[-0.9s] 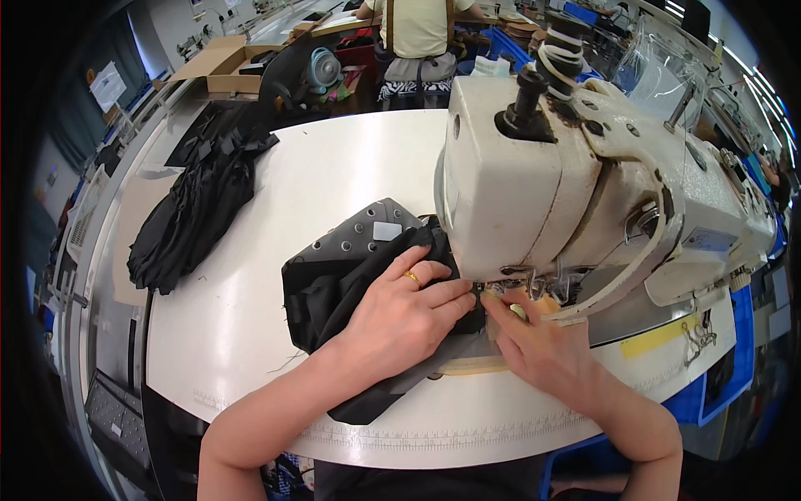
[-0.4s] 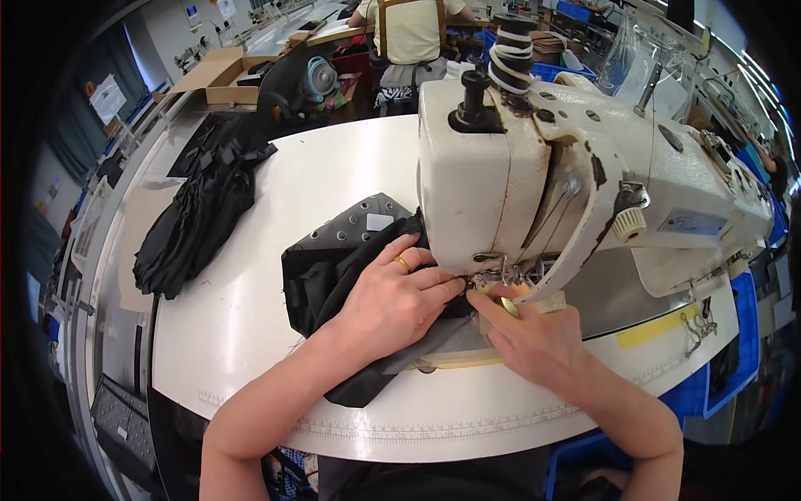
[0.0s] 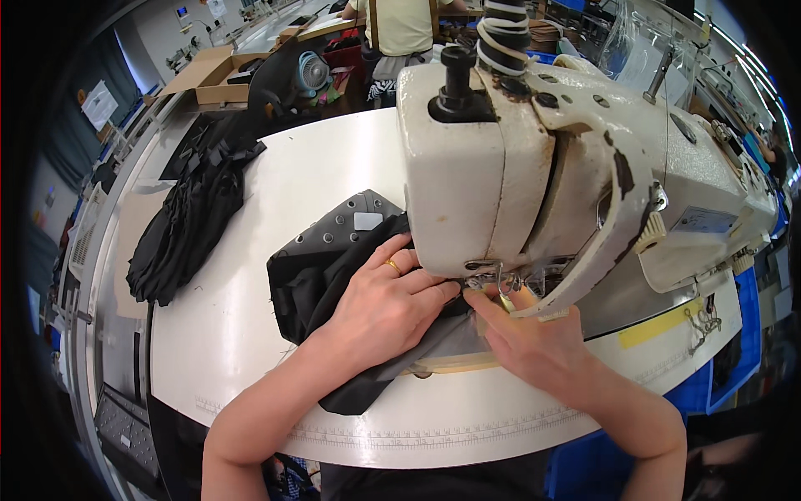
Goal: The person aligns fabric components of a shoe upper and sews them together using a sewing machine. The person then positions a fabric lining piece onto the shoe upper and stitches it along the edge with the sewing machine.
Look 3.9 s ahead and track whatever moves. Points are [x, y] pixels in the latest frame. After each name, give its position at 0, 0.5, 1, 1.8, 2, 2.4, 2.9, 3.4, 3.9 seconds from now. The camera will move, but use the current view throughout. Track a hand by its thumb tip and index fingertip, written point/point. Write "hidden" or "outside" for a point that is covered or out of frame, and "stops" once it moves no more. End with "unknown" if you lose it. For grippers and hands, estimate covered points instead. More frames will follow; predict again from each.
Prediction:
black and grey dotted shoe upper with lining: [344, 286] [345, 279] [352, 290] outside hidden hidden hidden hidden hidden
black and grey dotted shoe upper: [128, 436] [128, 436] [128, 436] [128, 436] [128, 436] [128, 436] [140, 433] [122, 409] [343, 370]
left hand: [437, 305]/[449, 291] [439, 294]/[449, 283] [410, 293]/[413, 264] outside [391, 474]/[395, 458] [153, 350]/[139, 338] [117, 445]/[121, 454] [89, 406]/[98, 413] [251, 437]/[256, 427]
right hand: [496, 323]/[474, 296] [495, 325]/[478, 308] [487, 324]/[485, 313] [617, 494]/[614, 472] unknown

